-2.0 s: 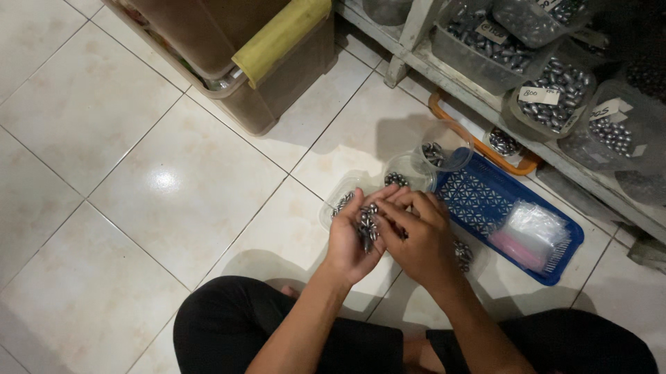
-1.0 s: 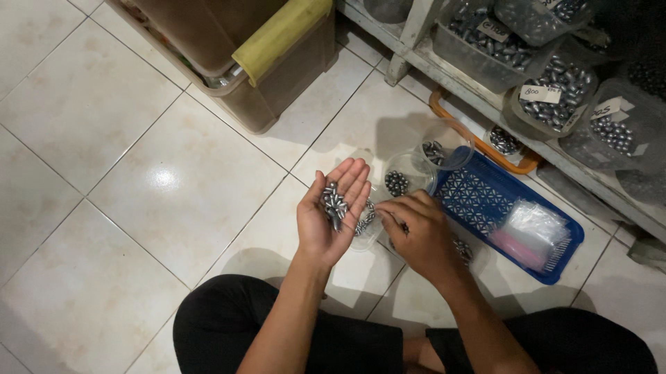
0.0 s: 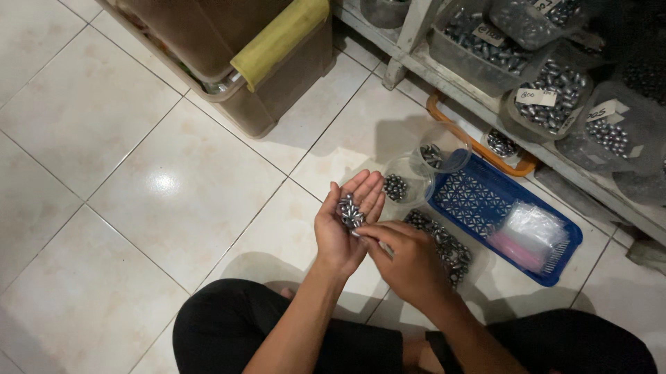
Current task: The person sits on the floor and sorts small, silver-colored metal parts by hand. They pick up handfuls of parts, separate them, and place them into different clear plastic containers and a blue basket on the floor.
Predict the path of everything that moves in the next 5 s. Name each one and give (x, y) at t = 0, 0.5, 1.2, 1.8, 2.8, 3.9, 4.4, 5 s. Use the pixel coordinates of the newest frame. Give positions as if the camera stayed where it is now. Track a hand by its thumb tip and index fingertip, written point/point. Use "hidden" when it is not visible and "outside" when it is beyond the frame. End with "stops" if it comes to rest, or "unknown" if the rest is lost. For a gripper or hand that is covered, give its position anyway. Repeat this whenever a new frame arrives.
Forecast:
handful of small silver metal parts: (350, 212) (361, 214) (370, 217) (376, 222) (362, 218) (348, 209) (335, 202) (360, 215)
oval silver metal part: (355, 233) (446, 168) (447, 164) hidden hidden hidden hidden hidden
left hand: (333, 182)/(368, 173) (348, 182)/(381, 177) (361, 183)/(393, 181) (375, 190)/(408, 191) (353, 184)/(386, 180) (335, 175)/(370, 168) (319, 172)/(351, 161) (346, 179)/(384, 173)
right hand: (366, 236)/(357, 227) (450, 176)/(454, 165) (452, 175)/(456, 164) (382, 219)/(383, 198) (424, 190)/(420, 170) (393, 210)/(394, 206) (378, 219)/(369, 220) (380, 215)/(379, 202)

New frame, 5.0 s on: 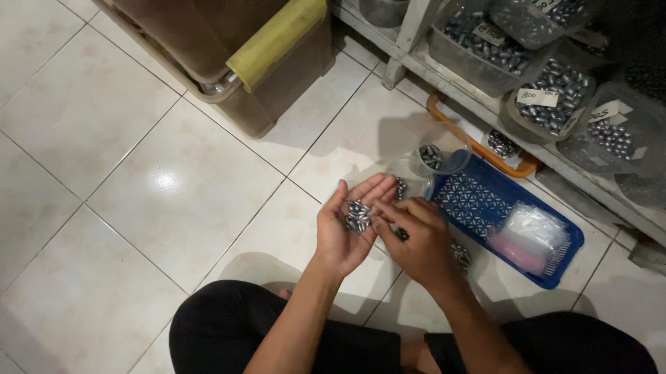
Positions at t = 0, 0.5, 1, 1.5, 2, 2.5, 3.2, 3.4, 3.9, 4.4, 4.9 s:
handful of small silver metal parts: (357, 216) (361, 221) (321, 203) (338, 208) (354, 215) (359, 220) (328, 204) (328, 203) (352, 215) (328, 203) (323, 202)
left hand: (343, 180)/(381, 174) (354, 188)/(386, 180) (306, 174)/(336, 160) (322, 176)/(354, 165) (340, 180)/(376, 172) (351, 186)/(385, 179) (311, 173)/(342, 161) (311, 173)/(343, 161) (339, 181)/(375, 171) (311, 170)/(345, 157) (307, 171)/(340, 157)
right hand: (376, 217)/(375, 204) (374, 222)/(370, 213) (381, 216)/(379, 211) (386, 209)/(380, 203) (368, 221)/(366, 205) (368, 221)/(369, 214) (372, 227)/(365, 217) (377, 219)/(373, 211) (364, 225)/(365, 218) (383, 216)/(379, 212) (367, 227)/(357, 224)

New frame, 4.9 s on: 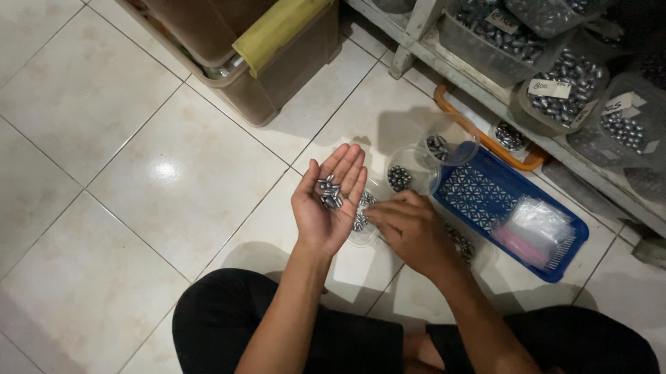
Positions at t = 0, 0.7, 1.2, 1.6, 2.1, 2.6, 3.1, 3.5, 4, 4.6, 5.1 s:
handful of small silver metal parts: (329, 192) (352, 202) (356, 203) (326, 191) (332, 194) (354, 204) (351, 203) (321, 190) (342, 198) (369, 214) (328, 193)
left hand: (312, 160)/(346, 146) (343, 168)/(376, 159) (349, 170)/(379, 162) (312, 160)/(342, 147) (314, 160)/(350, 149) (322, 169)/(377, 161) (319, 170)/(374, 162) (282, 161)/(336, 145) (306, 164)/(363, 154) (347, 173)/(405, 177) (289, 158)/(350, 150)
right hand: (372, 217)/(362, 215) (370, 216)/(366, 209) (381, 212)/(379, 210) (375, 217)/(369, 209) (372, 217)/(367, 207) (367, 220)/(365, 210) (377, 214)/(376, 209) (380, 213)/(371, 211) (370, 219)/(370, 214) (382, 205)/(382, 198) (370, 220)/(368, 216)

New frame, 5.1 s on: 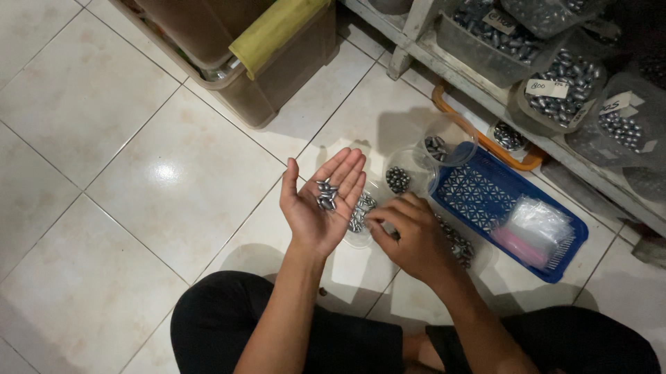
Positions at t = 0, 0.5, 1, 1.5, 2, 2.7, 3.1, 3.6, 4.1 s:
handful of small silver metal parts: (327, 194) (336, 198) (366, 217) (363, 214) (329, 196) (354, 211) (337, 208) (310, 193) (323, 195)
left hand: (287, 159)/(348, 150) (299, 160)/(360, 155) (343, 172)/(403, 184) (334, 166)/(400, 179) (284, 160)/(350, 153) (327, 164)/(391, 170) (311, 163)/(368, 167) (300, 154)/(336, 152) (307, 154)/(351, 153)
right hand: (369, 221)/(366, 217) (368, 224)/(363, 219) (376, 211)/(371, 198) (378, 209)/(378, 205) (368, 226)/(363, 216) (369, 213)/(363, 205) (354, 217)/(350, 213) (365, 221)/(361, 216) (365, 218)/(359, 210)

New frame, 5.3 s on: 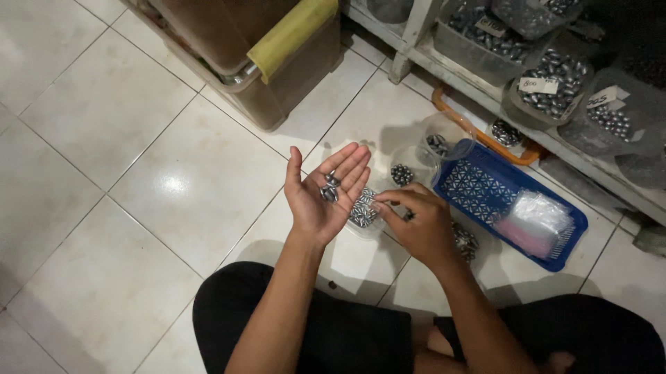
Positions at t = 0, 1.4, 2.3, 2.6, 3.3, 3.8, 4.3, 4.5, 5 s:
handful of small silver metal parts: (330, 188) (340, 195) (345, 198) (353, 203) (315, 187) (332, 193) (357, 208) (355, 204) (358, 199)
left hand: (287, 149)/(355, 145) (304, 154)/(367, 154) (314, 158)/(373, 159) (324, 165)/(379, 165) (272, 153)/(332, 141) (294, 155)/(355, 150) (331, 165)/(386, 166) (327, 163)/(383, 165) (327, 158)/(383, 159)
right hand: (377, 205)/(375, 198) (376, 200)/(375, 198) (355, 213)/(351, 200) (356, 214)/(352, 203) (371, 203)/(367, 200) (371, 206)/(372, 190) (367, 203)/(368, 197) (379, 195)/(383, 189) (428, 174)/(426, 165)

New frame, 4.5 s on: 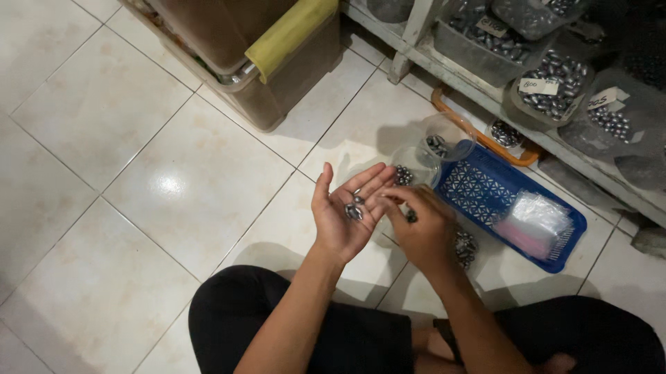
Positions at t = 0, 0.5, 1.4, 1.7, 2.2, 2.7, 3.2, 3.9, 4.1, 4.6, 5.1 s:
handful of small silver metal parts: (354, 207) (357, 202) (367, 215) (360, 207) (354, 205) (368, 217) (355, 212) (324, 199) (335, 203) (346, 209) (318, 197)
left hand: (326, 165)/(383, 166) (325, 160)/(382, 161) (334, 168)/(401, 170) (320, 163)/(388, 163) (316, 161)/(382, 161) (337, 171)/(401, 175) (317, 164)/(383, 165) (275, 157)/(346, 149) (292, 161)/(361, 155) (305, 166)/(373, 160) (269, 158)/(338, 144)
right hand: (378, 198)/(382, 192) (428, 176)/(426, 167) (377, 208)/(372, 198) (402, 191)/(397, 183) (420, 178)/(418, 165) (377, 201)/(380, 193) (383, 204)/(384, 202) (369, 206)/(363, 199) (363, 215)/(362, 202) (361, 213)/(355, 205) (372, 213)/(367, 208)

